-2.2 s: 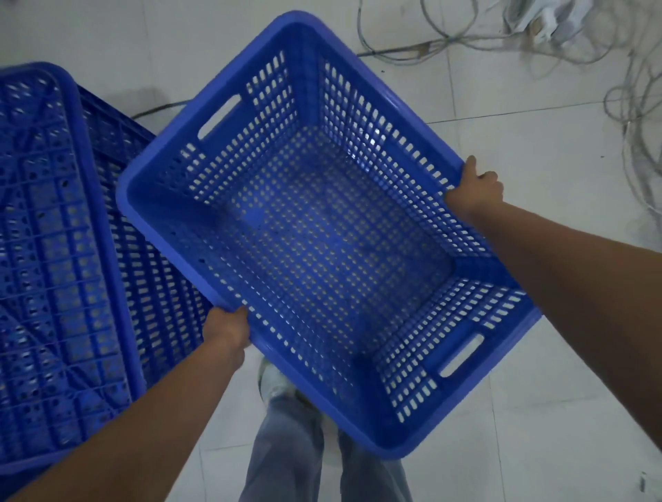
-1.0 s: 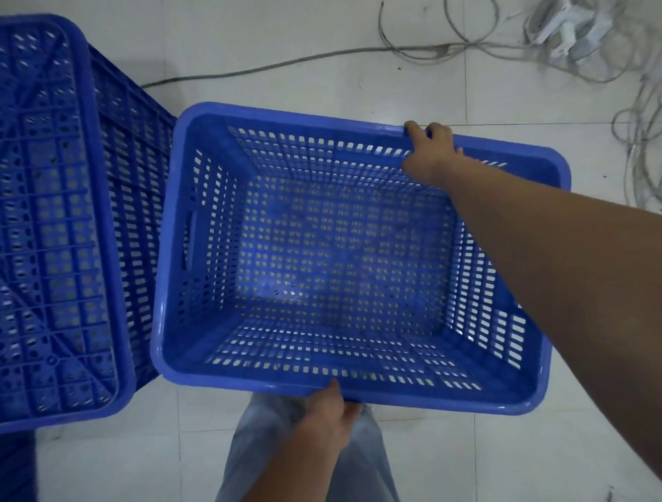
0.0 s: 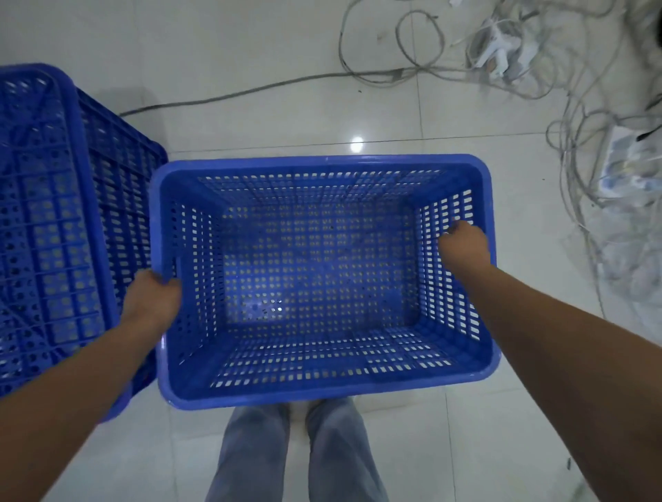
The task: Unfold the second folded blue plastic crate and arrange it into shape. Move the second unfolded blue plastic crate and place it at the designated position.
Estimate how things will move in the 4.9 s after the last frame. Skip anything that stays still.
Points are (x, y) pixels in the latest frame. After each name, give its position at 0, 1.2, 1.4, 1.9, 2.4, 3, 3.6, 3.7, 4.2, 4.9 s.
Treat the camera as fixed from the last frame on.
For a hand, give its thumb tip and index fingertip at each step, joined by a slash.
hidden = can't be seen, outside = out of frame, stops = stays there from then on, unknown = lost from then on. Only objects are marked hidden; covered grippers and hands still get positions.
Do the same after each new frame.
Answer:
blue perforated plastic crate: (324, 275) (356, 313) (420, 330) hidden hidden hidden hidden hidden hidden hidden
left hand: (171, 284)/(170, 295) (81, 261)/(59, 288) outside unknown
right hand: (451, 241)/(449, 243) (613, 280)/(638, 308) outside unknown

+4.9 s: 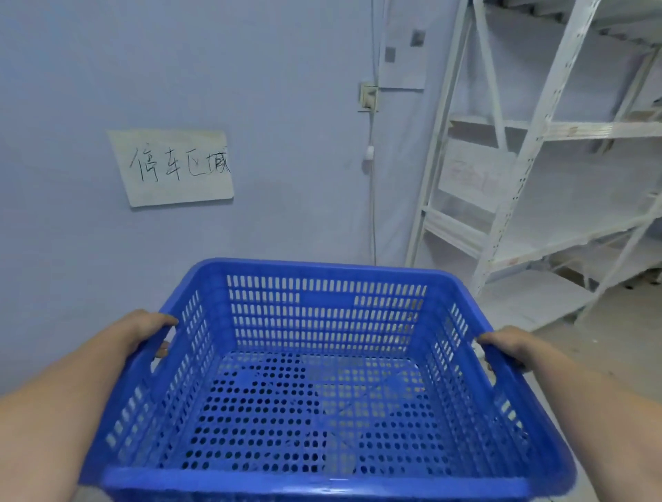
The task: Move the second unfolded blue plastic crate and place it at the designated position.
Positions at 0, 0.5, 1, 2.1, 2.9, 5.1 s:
blue perforated plastic crate: (323, 388) (296, 382) (261, 393) (254, 431) (253, 431) (257, 396)
left hand: (174, 327)/(159, 334) (174, 327)/(161, 343) (134, 346)/(114, 365) (141, 389)/(131, 407) (136, 391)/(137, 393) (192, 364)/(191, 367)
right hand: (482, 347)/(491, 361) (405, 303)/(413, 313) (346, 293)/(352, 299) (315, 340)/(324, 341) (310, 347)/(311, 340) (302, 333)/(307, 339)

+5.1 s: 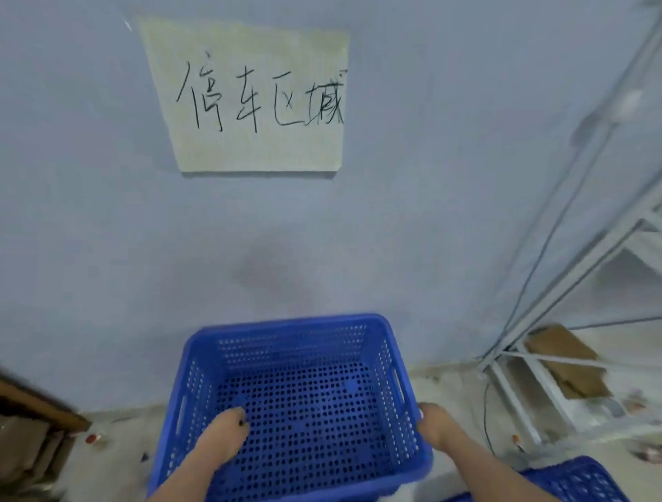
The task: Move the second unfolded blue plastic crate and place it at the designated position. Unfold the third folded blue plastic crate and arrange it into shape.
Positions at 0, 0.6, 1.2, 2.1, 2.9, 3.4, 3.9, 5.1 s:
blue perforated plastic crate: (569, 484) (569, 484) (569, 484) (569, 484) (569, 484) (569, 484) (569, 484) outside
left hand: (246, 424)/(244, 433) (335, 358)/(334, 354) outside outside outside outside outside outside
right hand: (412, 420)/(415, 421) (507, 485)/(523, 451) unknown

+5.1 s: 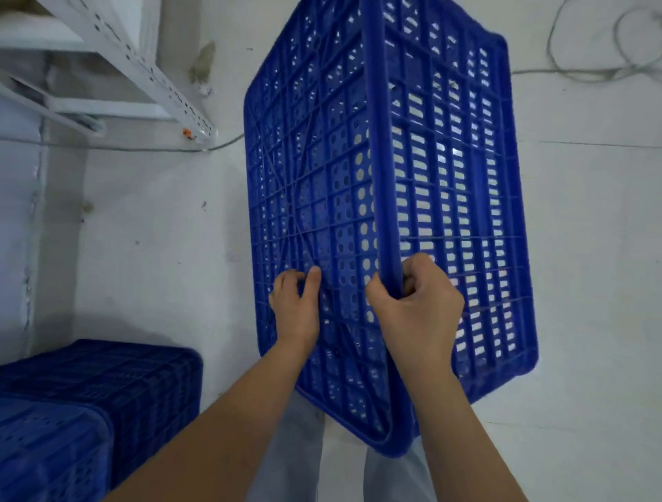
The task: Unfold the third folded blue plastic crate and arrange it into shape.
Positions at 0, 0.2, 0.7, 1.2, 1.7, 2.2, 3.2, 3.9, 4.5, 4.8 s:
blue perforated plastic crate: (383, 207) (414, 206) (409, 217) (388, 218) (385, 219) (353, 236) (379, 247) (350, 235) (360, 222) (365, 222)
left hand: (313, 267)/(317, 281) (333, 280)/(339, 289) (307, 243)/(331, 260) (311, 254)/(302, 248) (308, 255)/(296, 256) (266, 259)/(250, 267) (355, 266)/(326, 203) (253, 256)/(248, 233) (269, 233)/(260, 217) (271, 239)/(255, 226)
right hand: (372, 272)/(397, 294) (356, 283)/(383, 301) (308, 320)/(321, 320) (338, 292)/(342, 298) (510, 239)/(479, 271) (444, 294)/(442, 303) (329, 344)/(337, 358) (470, 313)/(484, 293) (490, 308)/(486, 290) (491, 299)/(487, 278)

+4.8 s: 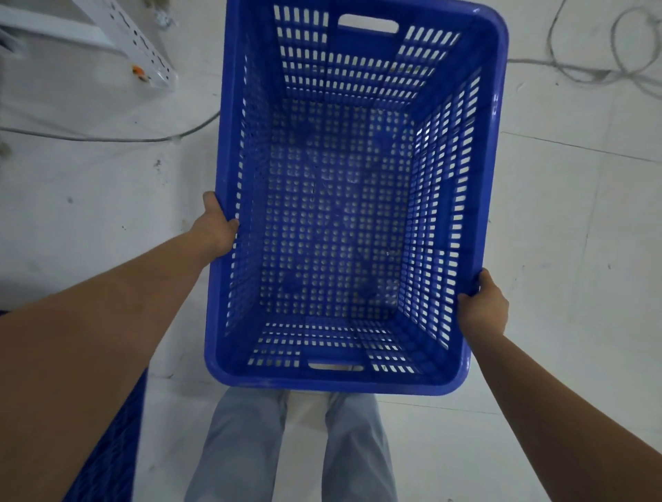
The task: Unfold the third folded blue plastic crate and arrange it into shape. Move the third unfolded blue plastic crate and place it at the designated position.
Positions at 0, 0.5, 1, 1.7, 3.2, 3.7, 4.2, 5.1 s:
blue perforated plastic crate: (346, 205) (334, 223) (326, 240) (313, 237) (302, 251) (299, 253) (301, 256) hidden
left hand: (235, 215)/(217, 197) (240, 273)/(227, 268) (251, 328)/(238, 325) (277, 357)/(259, 355) (199, 286)/(204, 295) (139, 260)/(103, 261) (129, 258)/(125, 262) unknown
right hand: (470, 299)/(467, 277) (486, 300)/(478, 272) (490, 279)/(480, 242) (471, 213)/(456, 189) (396, 224)/(407, 183) (473, 286)/(485, 288) (463, 278)/(476, 278) unknown

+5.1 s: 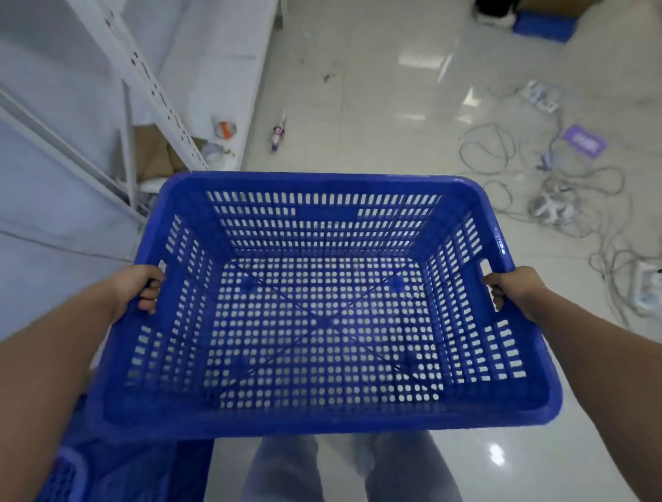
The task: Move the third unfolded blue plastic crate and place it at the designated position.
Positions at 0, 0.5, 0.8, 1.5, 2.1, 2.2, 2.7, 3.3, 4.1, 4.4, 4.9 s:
blue perforated plastic crate: (325, 311) (285, 252) (215, 212) outside hidden hidden hidden outside outside outside outside
left hand: (159, 279)/(151, 280) outside outside unknown
right hand: (490, 284)/(500, 290) (629, 186)/outside outside outside outside outside outside outside outside outside outside

